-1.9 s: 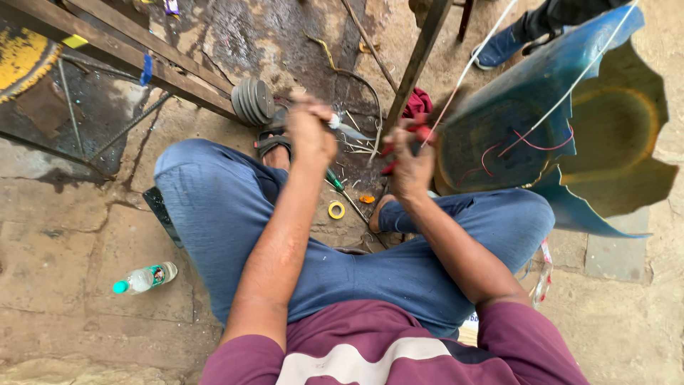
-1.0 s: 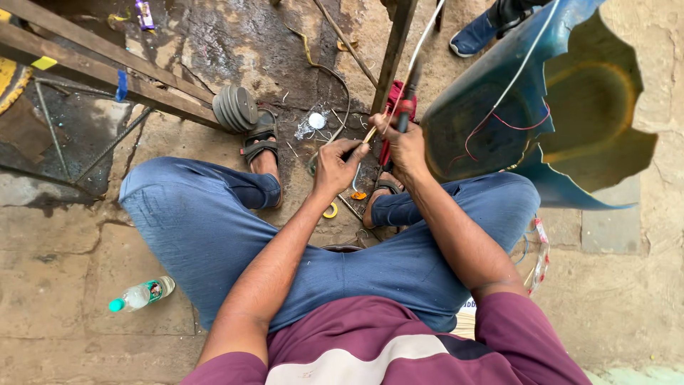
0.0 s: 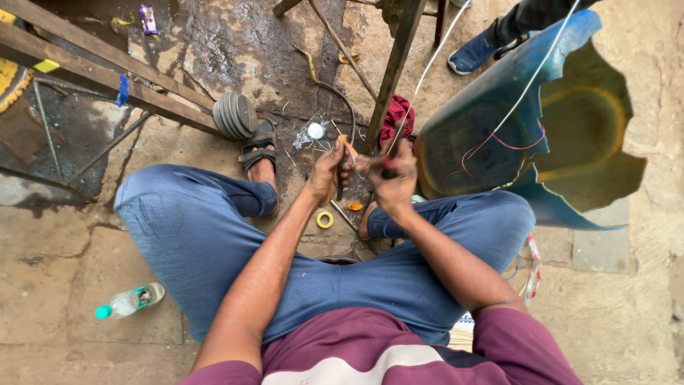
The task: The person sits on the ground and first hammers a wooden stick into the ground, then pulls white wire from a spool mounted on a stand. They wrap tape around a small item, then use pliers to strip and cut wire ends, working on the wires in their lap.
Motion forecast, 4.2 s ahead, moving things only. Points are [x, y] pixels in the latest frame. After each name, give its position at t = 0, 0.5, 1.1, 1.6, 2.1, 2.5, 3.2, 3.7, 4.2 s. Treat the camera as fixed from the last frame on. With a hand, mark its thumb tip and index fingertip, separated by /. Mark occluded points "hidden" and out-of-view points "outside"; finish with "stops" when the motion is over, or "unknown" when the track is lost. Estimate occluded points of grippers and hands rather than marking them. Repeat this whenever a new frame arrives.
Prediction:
red-handled pliers: [391, 163] [367, 147] [345, 161] [341, 158] [352, 144] [345, 159] [350, 161] [351, 171] [358, 154]
black multi-core cable: [340, 160] [326, 145] [325, 151] [322, 152] [313, 145] [307, 148] [313, 189] [297, 191] [307, 181]
left hand: [336, 142]/[344, 161] [336, 141]/[325, 133] [335, 144]/[323, 150] [331, 140]/[324, 142] [321, 139]/[317, 144] [315, 135]/[316, 152] [322, 145]/[318, 169] [317, 154]/[325, 178] [319, 142]/[329, 150]
right hand: [354, 168]/[358, 162] [371, 178]/[356, 156] [355, 199]/[336, 173] [341, 177]/[342, 176] [365, 168]/[360, 153] [361, 194]/[334, 166] [368, 188]/[344, 164] [356, 192]/[349, 178] [376, 184]/[366, 175]

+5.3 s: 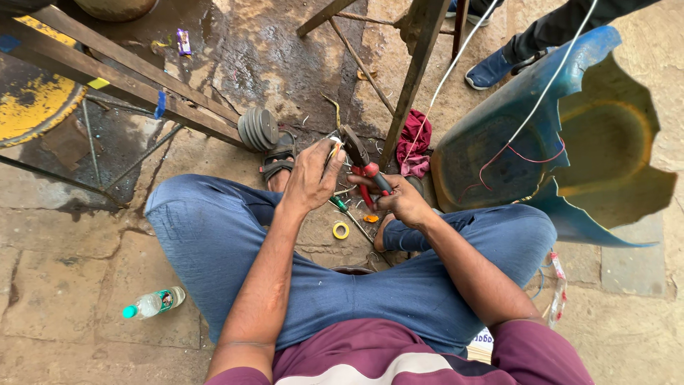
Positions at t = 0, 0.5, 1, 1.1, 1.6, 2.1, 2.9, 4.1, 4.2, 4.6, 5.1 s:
red-handled pliers: [367, 169] [381, 152] [384, 158] [385, 158] [385, 159] [386, 164] [397, 147] [387, 164] [394, 148] [367, 162] [374, 170]
black multi-core cable: [325, 173] [325, 184] [331, 193] [331, 189] [332, 194] [330, 193] [331, 158] [325, 159] [335, 164] [345, 179] [344, 214]
left hand: [342, 151]/[336, 151] [323, 150]/[345, 165] [339, 154]/[365, 169] [339, 153]/[364, 168] [346, 157]/[354, 181] [338, 152]/[352, 176] [354, 149]/[333, 160] [345, 155]/[330, 164] [353, 161]/[343, 164] [356, 174]/[358, 179] [351, 218]/[347, 218]
right hand: [382, 210]/[354, 182] [394, 178]/[377, 152] [396, 175]/[381, 149] [401, 174]/[382, 148] [403, 174]/[387, 153] [405, 183]/[398, 169] [402, 183]/[385, 154] [393, 200]/[372, 174] [388, 186]/[378, 157] [359, 189]/[373, 184] [375, 199]/[390, 191]

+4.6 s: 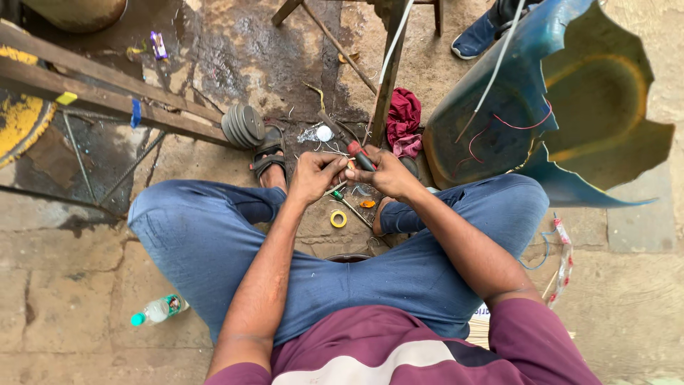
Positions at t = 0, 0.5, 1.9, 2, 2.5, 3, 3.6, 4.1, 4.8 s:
red-handled pliers: [354, 148] [362, 154] [402, 113] [398, 119] [346, 168] [339, 175] [339, 168] [340, 173] [347, 167]
black multi-core cable: [333, 167] [337, 202] [336, 198] [336, 189] [336, 199] [333, 206] [320, 197] [291, 211] [295, 210]
left hand: [344, 160]/[347, 165] [344, 205]/[341, 206] [349, 166]/[356, 160] [344, 159]/[347, 150] [313, 139]/[315, 135] [313, 141]/[315, 141] [313, 142]/[316, 146] [316, 156]/[311, 160] [333, 161]/[317, 168]
right hand: [348, 175]/[362, 169] [366, 184]/[381, 174] [386, 124]/[376, 130] [380, 134]/[374, 143] [333, 183]/[333, 187] [329, 192]/[329, 197] [331, 196]/[329, 188] [359, 203]/[333, 175] [367, 199]/[339, 181]

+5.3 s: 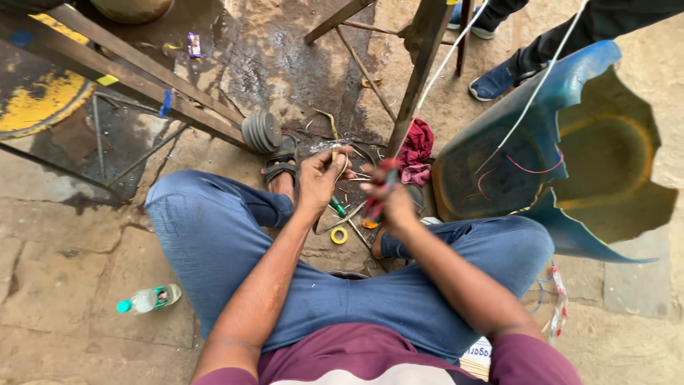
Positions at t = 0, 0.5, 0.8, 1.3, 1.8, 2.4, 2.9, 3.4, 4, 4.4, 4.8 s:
red-handled pliers: [385, 176] [356, 187] [357, 187] [360, 187] [362, 184] [357, 188] [352, 188] [359, 187] [358, 193] stops
black multi-core cable: [320, 222] [337, 217] [341, 220] [344, 223] [346, 221] [343, 227] [341, 227] [344, 226] [345, 228] [305, 220] [304, 222]
left hand: [344, 157]/[347, 153] [345, 176]/[350, 167] [347, 173]/[351, 165] [344, 175]/[343, 168] [343, 173]/[342, 167] [348, 171]/[348, 165] [342, 168]/[345, 163] [340, 169]/[344, 167] [355, 183]/[359, 184] [330, 164]/[326, 164] [334, 171]/[329, 171]
right hand: [367, 187]/[366, 174] [342, 199]/[342, 208] [344, 199]/[340, 208] [348, 197]/[342, 203] [351, 196]/[345, 200] [343, 202]/[341, 208] [339, 204]/[336, 211] [344, 200]/[341, 208] [343, 202]/[342, 206] [362, 227]/[341, 195] [368, 220]/[352, 212]

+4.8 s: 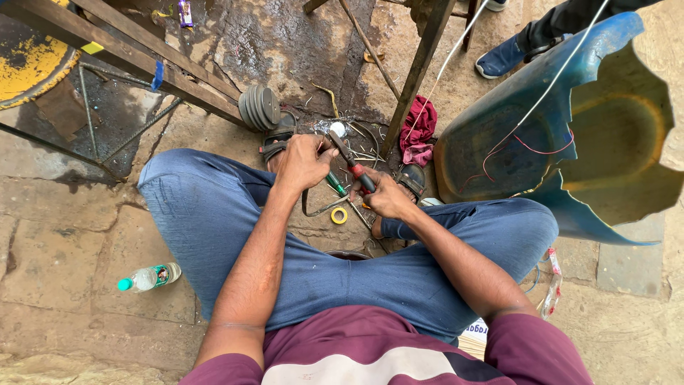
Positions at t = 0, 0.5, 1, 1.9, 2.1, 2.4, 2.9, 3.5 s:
red-handled pliers: [356, 170] [362, 166] [411, 135] [354, 170] [356, 168] stops
black multi-core cable: [305, 202] [308, 201] [320, 202] [342, 204] [343, 203] [343, 201] [345, 201] [309, 199]
left hand: [335, 150]/[330, 150] [346, 153]/[333, 158] [342, 137]/[327, 144] [344, 146]/[349, 139] [346, 146]/[349, 138] [343, 144]/[345, 141] [354, 150]/[357, 147] [337, 138]/[334, 136]
right hand: [369, 200]/[353, 191] [376, 198]/[354, 182] [387, 168]/[382, 140] [340, 185]/[340, 189] [341, 184]/[340, 191] [342, 180]/[340, 188] [344, 180]/[341, 188] [365, 200]/[344, 172]

